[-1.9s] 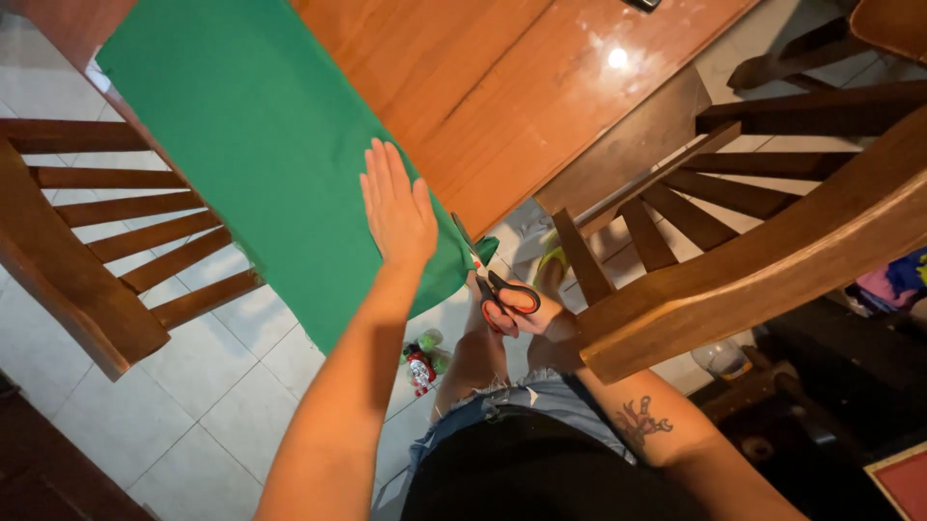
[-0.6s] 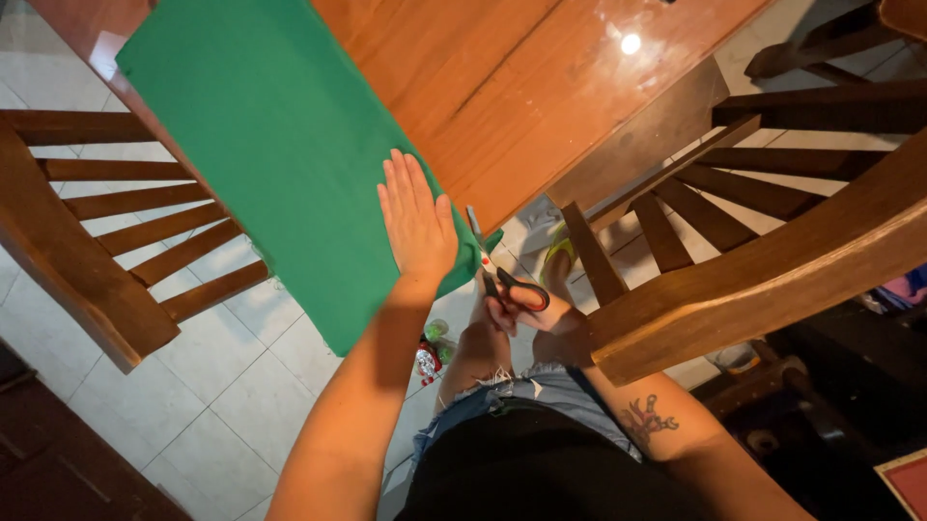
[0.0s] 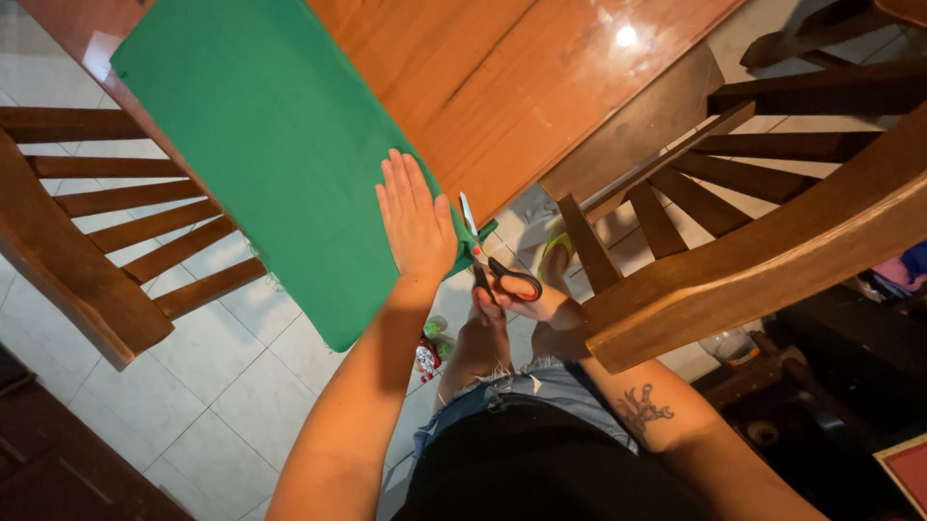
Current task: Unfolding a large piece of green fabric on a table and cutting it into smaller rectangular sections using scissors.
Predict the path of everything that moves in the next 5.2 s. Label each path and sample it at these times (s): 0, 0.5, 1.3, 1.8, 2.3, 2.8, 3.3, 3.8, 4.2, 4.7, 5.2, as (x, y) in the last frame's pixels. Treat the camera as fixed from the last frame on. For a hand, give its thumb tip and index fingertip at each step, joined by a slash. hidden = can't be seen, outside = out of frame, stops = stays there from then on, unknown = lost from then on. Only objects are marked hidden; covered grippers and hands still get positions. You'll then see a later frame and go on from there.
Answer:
scissors with black and red handles: (481, 258) (481, 258) (481, 260) (481, 247) (484, 258) (486, 262) (520, 316) (492, 128) (513, 32) (507, 17) (506, 31)
large green fabric: (287, 152) (294, 156) (298, 158) (299, 154) (300, 154) (300, 162) (278, 152) (264, 134) (246, 146) (281, 142) (319, 175)
left hand: (440, 194)/(409, 157) (446, 203)/(414, 166) (463, 220)/(424, 179) (413, 162)/(387, 124) (415, 164)/(387, 124) (417, 164)/(387, 126) (376, 135)/(343, 99) (311, 40)/(278, 15) (327, 302)/(272, 301) (391, 317)/(378, 309) (437, 353)/(430, 334)
right hand: (494, 280)/(497, 308) (492, 280)/(493, 302) (493, 277)/(494, 303) (492, 261)/(487, 296) (499, 273)/(499, 301) (490, 295)/(486, 307) (507, 361)/(513, 353) (514, 175)/(540, 152) (557, 57)/(565, 42) (544, 47)/(562, 21) (503, 267)/(508, 220)

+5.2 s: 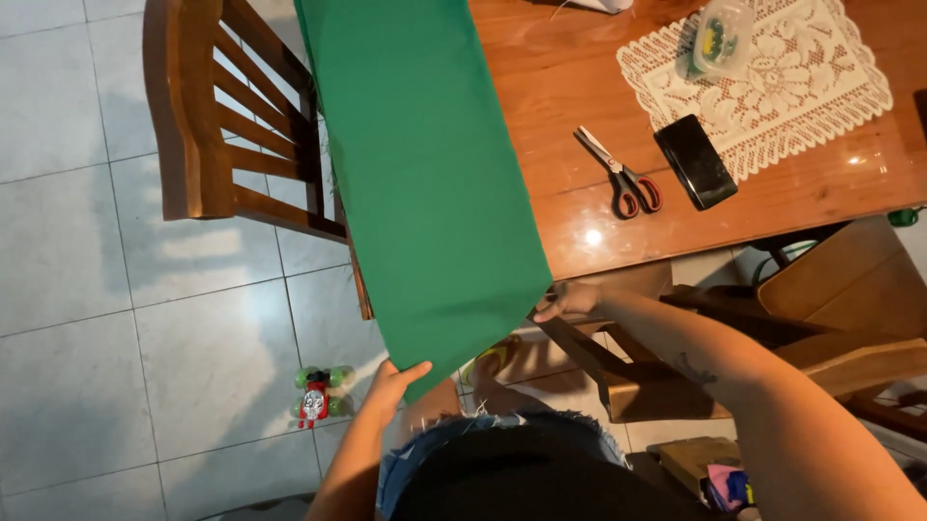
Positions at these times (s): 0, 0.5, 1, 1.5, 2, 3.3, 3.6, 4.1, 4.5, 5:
scissors with black and red handles: (617, 172) (617, 172) (617, 172) (617, 172) (617, 172) (625, 177) (631, 177) (565, 301) (479, 370) (463, 352)
large green fabric: (427, 181) (433, 214) (463, 279) (440, 198) (441, 193) (438, 167) (434, 172) (444, 168) (457, 160) (466, 167)
left hand: (431, 367)/(424, 351) (408, 397)/(374, 365) (400, 476)/(424, 453) (343, 196)/(333, 187) (330, 106)/(327, 116) (432, 157)/(441, 124) (432, 163)/(437, 128) (431, 163)/(429, 128) (494, 239)/(509, 205) (517, 239)/(535, 211)
right hand: (532, 320)/(536, 293) (554, 340)/(539, 325) (636, 400)/(626, 397) (552, 151)/(562, 161) (474, 72)/(489, 84) (625, 221)/(646, 203) (625, 208)/(643, 207) (552, 330)/(533, 338) (474, 392)/(456, 393) (463, 376)/(431, 371)

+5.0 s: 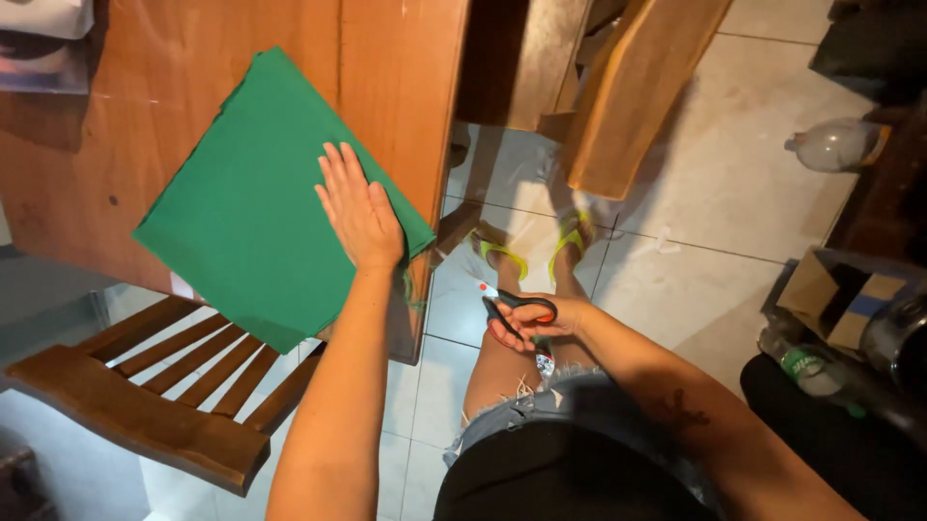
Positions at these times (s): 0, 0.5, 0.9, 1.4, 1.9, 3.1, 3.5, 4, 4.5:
scissors with black and red handles: (491, 294) (452, 261) (459, 265) (451, 254) (453, 251) (470, 257) (472, 257) (468, 250) (465, 246)
large green fabric: (284, 203) (289, 203) (288, 205) (289, 204) (296, 207) (320, 224) (320, 229) (322, 225) (331, 228)
left hand: (372, 185)/(345, 147) (383, 184)/(353, 147) (385, 186)/(356, 149) (384, 185)/(358, 148) (400, 197)/(372, 160) (431, 225)/(407, 187) (393, 166)/(366, 129) (397, 164)/(367, 124) (405, 176)/(376, 136)
right hand: (514, 311)/(497, 334) (480, 278)/(447, 310) (481, 277)/(476, 308) (472, 262)/(460, 295) (479, 261)/(455, 297) (485, 271)/(474, 300) (482, 276)/(473, 302) (481, 265)/(476, 298) (477, 267)/(472, 292)

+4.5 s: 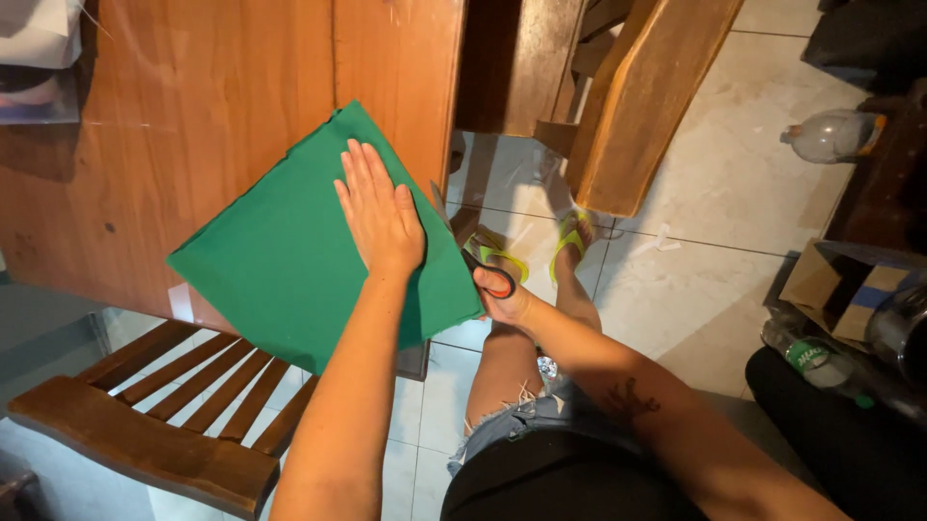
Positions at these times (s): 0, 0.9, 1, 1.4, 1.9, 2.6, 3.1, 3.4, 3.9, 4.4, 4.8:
scissors with black and red handles: (463, 252) (460, 244) (462, 245) (462, 243) (463, 238) (466, 233) (467, 224) (465, 211) (488, 177) (518, 267) (502, 251)
large green fabric: (327, 243) (341, 255) (343, 254) (348, 258) (351, 261) (349, 271) (347, 270) (344, 267) (338, 274) (317, 276) (317, 274)
left hand: (400, 186)/(369, 147) (422, 205)/(392, 164) (423, 207)/(392, 166) (430, 217)/(405, 174) (441, 227)/(419, 182) (451, 244)/(434, 197) (453, 249)/(440, 202) (455, 252)/(441, 203) (454, 261)/(445, 213) (415, 289)/(422, 243) (414, 288)/(423, 241)
right hand: (477, 273)/(473, 298) (461, 267)/(453, 275) (459, 267)/(463, 282) (460, 259)/(457, 276) (473, 256)/(471, 281) (480, 255)/(470, 281) (482, 244)/(474, 275) (483, 233)/(472, 262) (494, 205)/(490, 235) (539, 301)/(538, 312) (525, 279)/(527, 295)

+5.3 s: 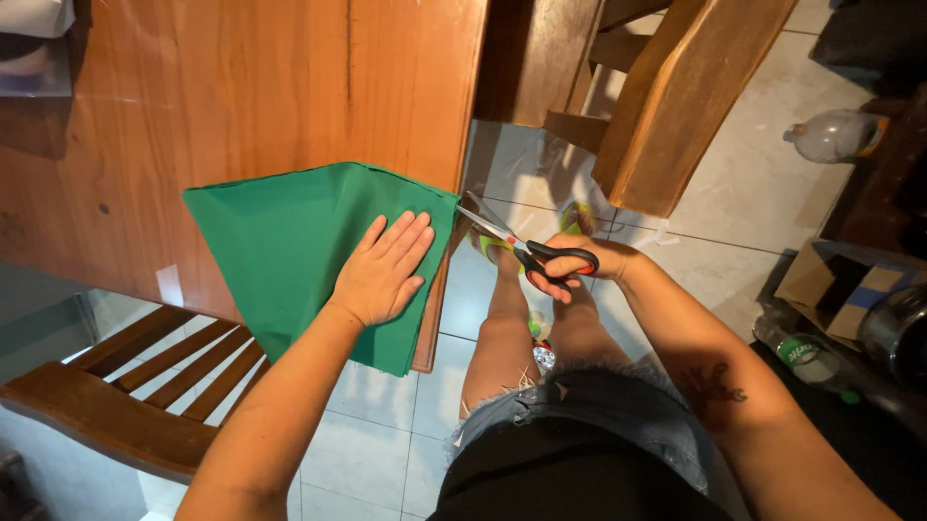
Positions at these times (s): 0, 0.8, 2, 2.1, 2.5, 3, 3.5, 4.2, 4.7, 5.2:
scissors with black and red handles: (520, 245) (488, 227) (529, 248) (526, 251) (506, 237) (519, 248) (518, 246) (521, 244) (479, 233) (481, 228)
left hand: (425, 280)/(435, 231) (423, 279)/(435, 232) (426, 278)/(438, 231) (427, 278)/(439, 231) (428, 280)/(448, 238) (428, 278)/(452, 242) stops
right hand: (544, 271)/(542, 289) (510, 259)/(532, 264) (559, 270)/(556, 293) (556, 271)/(553, 295) (535, 258)/(530, 284) (550, 271)/(546, 295) (546, 270)/(543, 292) (550, 266)/(548, 288) (500, 257)/(500, 281) (498, 250)/(511, 269)

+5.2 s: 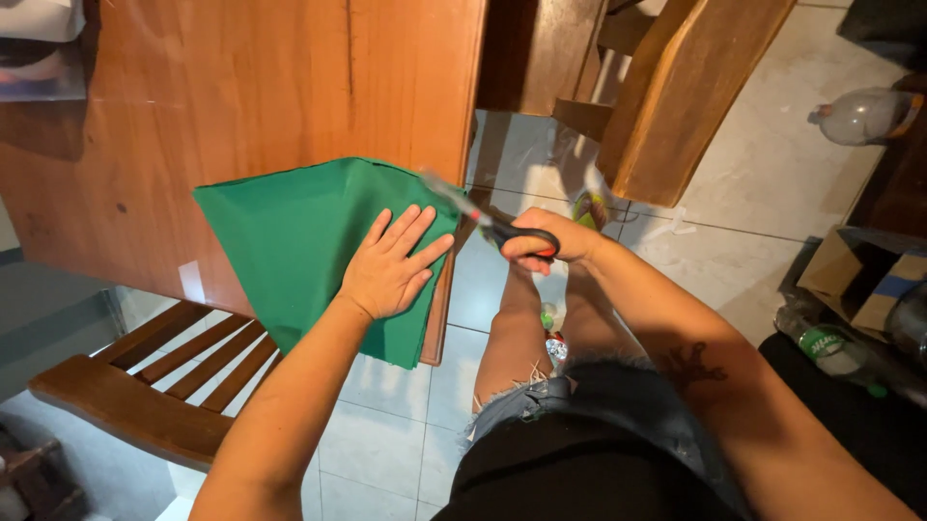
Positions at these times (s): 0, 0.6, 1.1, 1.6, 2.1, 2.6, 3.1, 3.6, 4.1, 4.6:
scissors with black and red handles: (485, 221) (486, 182) (411, 209) (340, 228) (329, 235) (404, 171) (475, 55) (496, 37) outside (530, 285)
large green fabric: (330, 258) (309, 290) (331, 278) (207, 271) (180, 279) (143, 278) (129, 224) (101, 229) stops
green fabric rectangle: hidden hidden hidden hidden hidden (335, 268) (376, 197) (379, 181) (317, 186) (301, 191)
left hand: (431, 272)/(456, 239) (427, 252)/(413, 209) (265, 259)/(248, 257) (145, 217)/(120, 196) (161, 224)/(156, 224) (202, 226)/(174, 198) (106, 198)/(82, 178) (277, 180)/(251, 163) (227, 244)/(168, 231) (395, 180)/(351, 139)
right hand: (502, 244)/(516, 263) (463, 227)/(485, 210) (434, 235)/(430, 201) (361, 248)/(342, 214) (318, 264)/(323, 236) (378, 219)/(389, 198) (454, 120)/(476, 109) (471, 92)/(488, 73) (372, 6)/outside (545, 308)/(519, 326)

